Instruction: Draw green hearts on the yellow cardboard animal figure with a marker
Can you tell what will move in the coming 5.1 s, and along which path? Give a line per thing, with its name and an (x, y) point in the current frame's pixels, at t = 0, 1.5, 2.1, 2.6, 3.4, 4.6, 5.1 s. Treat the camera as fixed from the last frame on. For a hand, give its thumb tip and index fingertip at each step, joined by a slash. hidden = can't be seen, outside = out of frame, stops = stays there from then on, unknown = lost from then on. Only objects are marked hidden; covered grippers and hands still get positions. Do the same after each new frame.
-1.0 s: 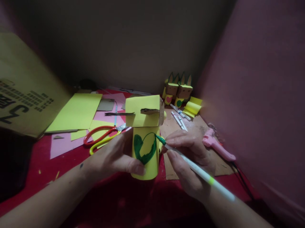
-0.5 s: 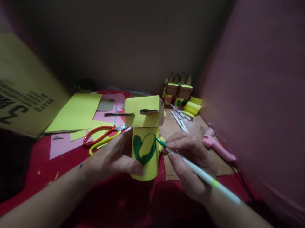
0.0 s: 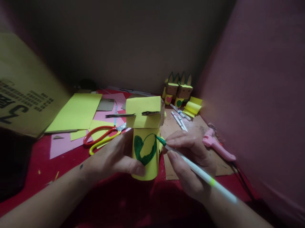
left hand: (150, 175)/(158, 142) (150, 172)/(157, 139) (149, 171)/(155, 135) (152, 174)/(156, 135) (153, 173)/(156, 134) (152, 174)/(157, 135) (148, 171)/(154, 137)

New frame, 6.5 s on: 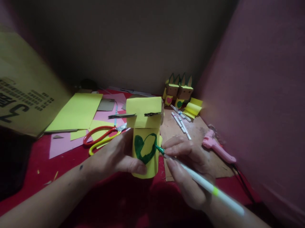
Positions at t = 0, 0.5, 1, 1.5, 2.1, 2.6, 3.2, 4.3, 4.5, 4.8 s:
green marker with white barrel: (199, 180) (200, 181) (197, 175) (195, 175) (196, 176) (197, 176) (197, 177) (194, 177) (192, 178) (191, 178)
left hand: (148, 171)/(153, 137) (148, 173)/(153, 137) (150, 173)/(155, 136) (150, 172)/(157, 136) (150, 172)/(156, 136) (152, 175)/(157, 136) (154, 175)/(157, 135) (154, 174)/(156, 136) (154, 178)/(157, 137) (152, 175)/(157, 136)
right hand: (167, 160)/(167, 160) (167, 160)/(166, 161) (168, 155)/(167, 155) (166, 156)/(167, 153) (166, 156)/(165, 154) (167, 156)/(167, 154) (166, 157)/(165, 155) (164, 160)/(163, 157) (164, 160)/(162, 158) (162, 160)/(161, 160)

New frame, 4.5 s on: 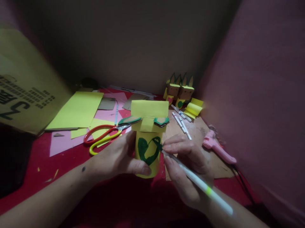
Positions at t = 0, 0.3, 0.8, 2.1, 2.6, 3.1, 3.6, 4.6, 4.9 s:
green marker with white barrel: (193, 177) (193, 177) (196, 177) (193, 180) (191, 180) (192, 181) stops
left hand: (155, 177)/(158, 136) (153, 175)/(158, 135) (155, 172)/(158, 133) (154, 172)/(159, 134) (156, 173)/(159, 133) (154, 172)/(160, 131) (153, 172)/(160, 130) (154, 172)/(156, 140) (154, 173)/(157, 138)
right hand: (165, 159)/(164, 157) (164, 159)/(163, 159) (166, 158)/(166, 155) (164, 162)/(162, 161) (161, 162)/(160, 165) (163, 162)/(160, 165) (162, 163)/(160, 165) (161, 167)/(158, 173) (160, 167)/(158, 172)

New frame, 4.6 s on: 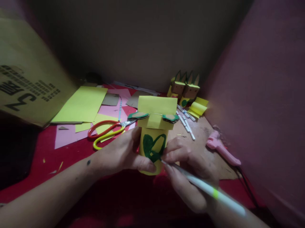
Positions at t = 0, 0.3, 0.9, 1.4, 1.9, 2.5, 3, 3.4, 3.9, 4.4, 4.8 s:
green marker with white barrel: (198, 182) (197, 182) (198, 182) (200, 179) (200, 179) (204, 179) (202, 181) (200, 182) (199, 179) stops
left hand: (158, 170)/(160, 137) (158, 170)/(161, 135) (159, 170)/(163, 134) (156, 170)/(162, 134) (159, 170)/(162, 134) (158, 171)/(161, 134) (156, 169)/(161, 134) (156, 169)/(162, 133) stops
right hand: (165, 164)/(163, 171) (165, 164)/(163, 170) (165, 165)/(162, 174) (167, 163)/(165, 173) (167, 164)/(164, 172) (170, 162)/(167, 171) (168, 163)/(166, 170) (167, 164)/(164, 172) (166, 163)/(164, 168) (169, 159)/(167, 164) (168, 162)/(167, 167)

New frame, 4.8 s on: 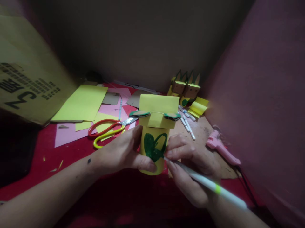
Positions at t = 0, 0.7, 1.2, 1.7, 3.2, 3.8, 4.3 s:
green marker with white barrel: (201, 179) (202, 175) (204, 173) (204, 175) (203, 172) (200, 175) (205, 170)
right hand: (169, 161)/(167, 166) (171, 156)/(169, 157) (174, 154)/(174, 153) (173, 156)/(174, 153) (172, 156)/(173, 153) (171, 161)/(169, 160) (174, 151)/(176, 149)

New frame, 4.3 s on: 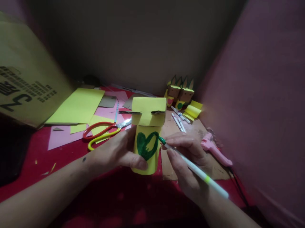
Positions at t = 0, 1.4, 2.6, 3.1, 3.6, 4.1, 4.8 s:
green marker with white barrel: (193, 167) (190, 170) (190, 174) (190, 175) (192, 177) (187, 180) (193, 182)
left hand: (150, 168)/(159, 133) (151, 169)/(158, 136) (148, 173)/(153, 142) (149, 173)/(155, 139) stops
right hand: (167, 151)/(166, 148) (165, 154)/(165, 150) (163, 157)/(165, 151) (162, 158)/(164, 152) (165, 157)/(166, 152) (161, 161)/(161, 156) (166, 158)/(166, 155)

